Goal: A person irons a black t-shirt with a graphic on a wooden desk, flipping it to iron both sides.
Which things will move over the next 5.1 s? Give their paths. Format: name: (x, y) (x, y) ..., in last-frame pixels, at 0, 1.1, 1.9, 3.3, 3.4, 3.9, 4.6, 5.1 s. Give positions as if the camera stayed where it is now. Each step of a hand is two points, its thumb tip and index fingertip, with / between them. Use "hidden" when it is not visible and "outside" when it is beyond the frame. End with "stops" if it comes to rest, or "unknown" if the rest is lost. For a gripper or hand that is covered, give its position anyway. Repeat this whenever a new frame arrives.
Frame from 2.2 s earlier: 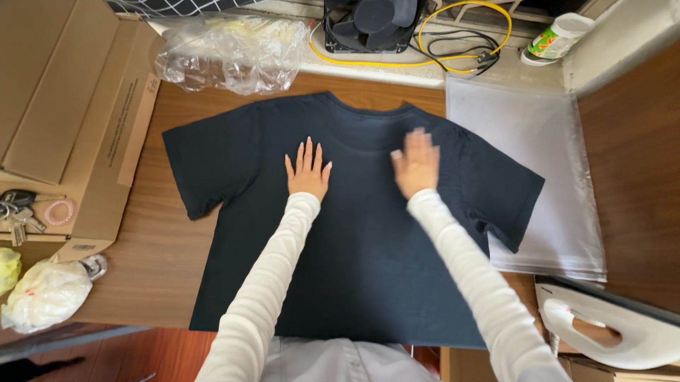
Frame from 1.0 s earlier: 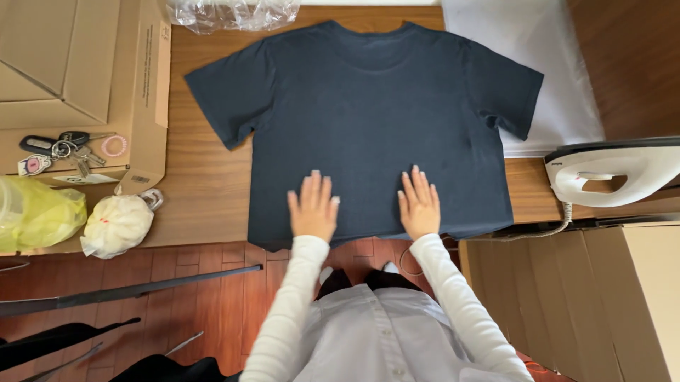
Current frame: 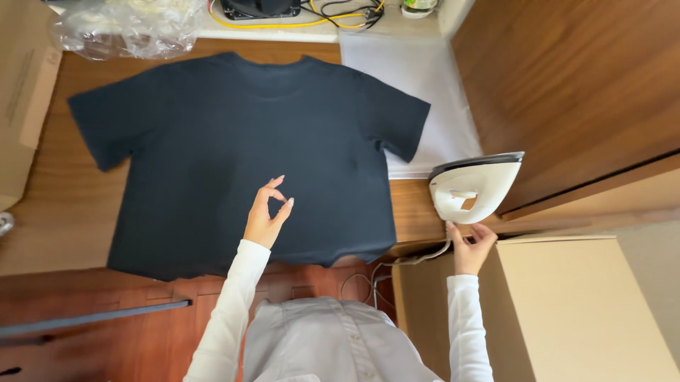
white corded clothes iron: (473, 190) (273, 202) (304, 198) (271, 216) (290, 217) (407, 232) (256, 200) (369, 192)
left hand: (294, 201)/(282, 201) (224, 188)/(223, 184) (247, 182)/(238, 162) (245, 182)/(240, 164) (250, 185)/(241, 165) (249, 185)/(241, 166) (233, 180)/(233, 160) (244, 180)/(236, 162)
right hand: (448, 225)/(479, 225) (266, 188)/(269, 187) (304, 185)/(305, 184) (264, 216)/(266, 213) (284, 216)/(285, 213) (408, 218)/(411, 220) (245, 191)/(251, 190) (364, 182)/(369, 181)

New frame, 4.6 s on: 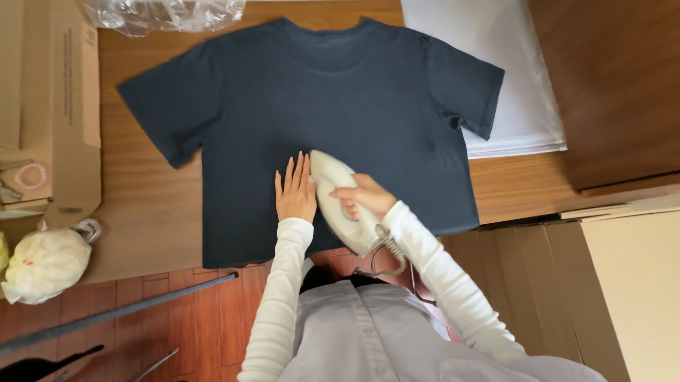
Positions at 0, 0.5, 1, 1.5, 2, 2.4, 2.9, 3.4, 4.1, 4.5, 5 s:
white corded clothes iron: (345, 203) (460, 187) (504, 200) (400, 213) (487, 209) (519, 215) (452, 186) (494, 191) (457, 164) (491, 184) (434, 201)
left hand: (312, 179)/(308, 157) (322, 179)/(311, 158) (322, 179)/(312, 158) (322, 178)/(311, 158) (322, 178)/(312, 158) (325, 176)/(314, 157) (374, 186)/(366, 165) (376, 185)/(368, 162) (375, 186)/(367, 163) (375, 185)/(367, 163) (364, 183)/(359, 162)
right hand: (333, 193)/(335, 190) (455, 176)/(456, 174) (505, 186)/(505, 185) (391, 212)/(392, 207) (483, 205)/(490, 204) (502, 200)/(509, 201) (447, 166)/(450, 165) (494, 177)/(494, 178) (459, 127)/(455, 139) (497, 152)/(491, 165) (425, 184)/(425, 185)

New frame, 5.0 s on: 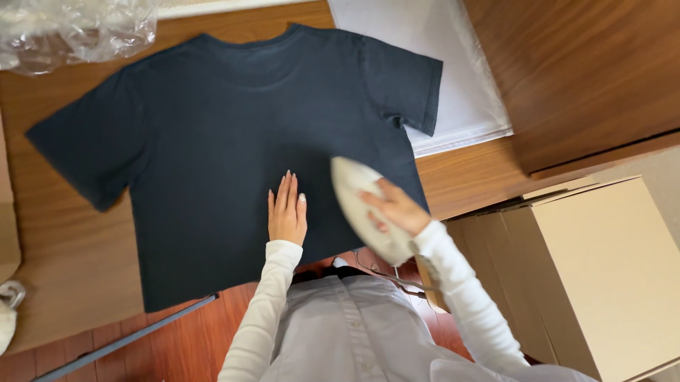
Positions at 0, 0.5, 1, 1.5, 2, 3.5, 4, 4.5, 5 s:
white corded clothes iron: (371, 210) (364, 223) (439, 230) (278, 226) (324, 176) (353, 103) (266, 132) (341, 92) (299, 89)
left hand: (303, 198)/(296, 177) (310, 199)/(297, 177) (310, 202)/(297, 181) (231, 198)/(231, 180) (242, 193)/(226, 174) (261, 133)/(247, 116) (215, 93)/(226, 83) (253, 99)/(240, 81) (248, 64)/(242, 47)
right hand: (358, 195)/(362, 194) (358, 205)/(359, 205) (438, 202)/(439, 212) (258, 207)/(266, 211) (321, 145)/(323, 156) (338, 72)/(344, 85) (239, 103)/(251, 115) (338, 53)/(341, 71) (279, 61)/(289, 75)

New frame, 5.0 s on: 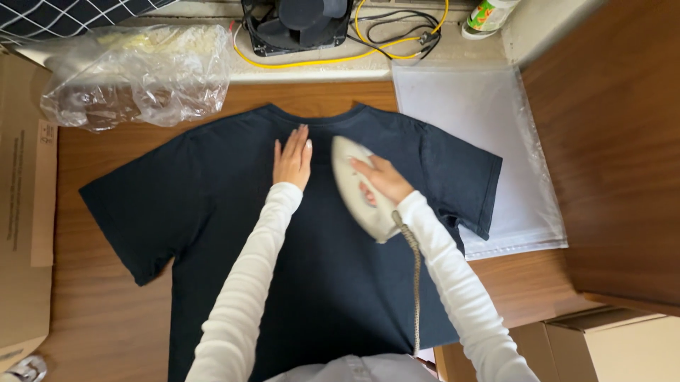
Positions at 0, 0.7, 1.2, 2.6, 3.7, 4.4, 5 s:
white corded clothes iron: (364, 189) (383, 167) (387, 163) (395, 164) (392, 163) (345, 202) (401, 221)
left hand: (310, 146)/(306, 127) (324, 146)/(316, 126) (369, 131)/(368, 117) (373, 133)/(370, 114) (341, 143)/(339, 149) (305, 202)/(304, 196) (319, 211)/(310, 196)
right hand: (350, 161)/(355, 171) (378, 132)/(379, 147) (395, 124)/(389, 141) (416, 128)/(403, 137) (416, 128)/(396, 135) (359, 159)/(337, 174) (429, 185)/(403, 190)

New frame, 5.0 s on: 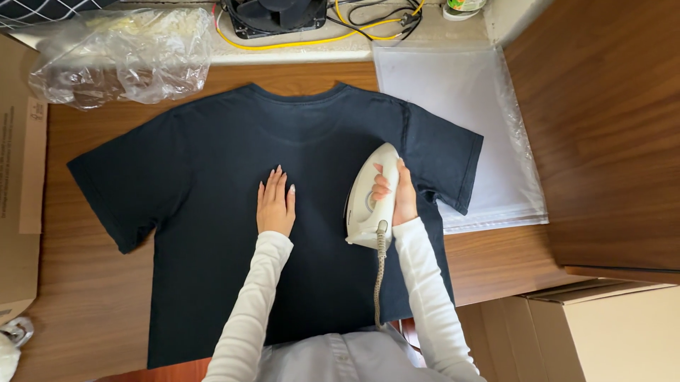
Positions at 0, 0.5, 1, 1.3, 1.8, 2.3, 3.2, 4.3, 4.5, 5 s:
white corded clothes iron: (373, 197) (328, 219) (391, 191) (396, 189) (442, 249) (354, 250) (454, 267) (360, 304) (421, 321) (452, 327)
left hand: (294, 188)/(286, 175) (289, 185)/(284, 169) (294, 185)/(288, 170) (293, 186)/(288, 171) (294, 186)/(288, 171) (295, 219)/(292, 202) (296, 220)/(293, 204) (309, 248)/(303, 228) (311, 249)/(306, 231) (310, 266)/(302, 249)
right hand: (399, 160)/(375, 166) (323, 180)/(309, 202) (402, 147)/(382, 165) (413, 143)/(388, 158) (460, 206)/(434, 221) (357, 213)/(341, 233) (475, 229)/(446, 240) (369, 269)/(347, 285) (439, 285)/(412, 296) (447, 285)/(421, 298)

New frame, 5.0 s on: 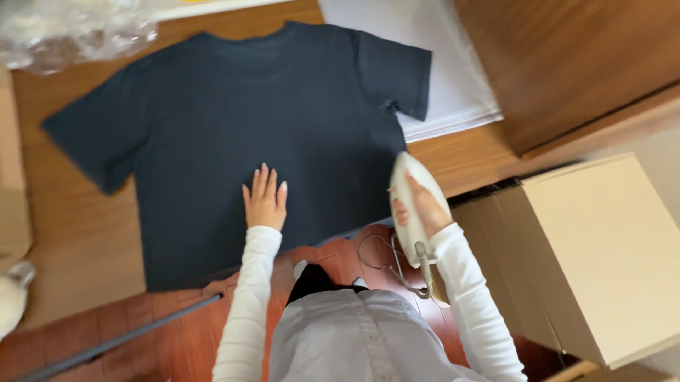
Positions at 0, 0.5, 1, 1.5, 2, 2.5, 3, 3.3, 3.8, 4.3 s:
white corded clothes iron: (418, 209) (303, 232) (419, 209) (370, 215) (336, 213) (424, 204) (306, 213) (298, 203) (404, 197) (384, 184)
left hand: (284, 185)/(274, 171) (256, 202)/(258, 183) (283, 200)/(274, 184) (280, 200)/(273, 185) (283, 200)/(271, 184) (288, 202)/(276, 185) (262, 176)/(264, 164) (265, 161)/(268, 145) (295, 168)/(283, 148) (292, 156)/(286, 142)
right hand: (407, 173)/(387, 191) (287, 194)/(284, 219) (435, 169)/(410, 183) (365, 177)/(355, 202) (339, 170)/(322, 193) (448, 164)/(421, 177) (297, 167)/(288, 193) (291, 157)/(282, 184) (418, 159)/(400, 180) (380, 152)/(370, 176)

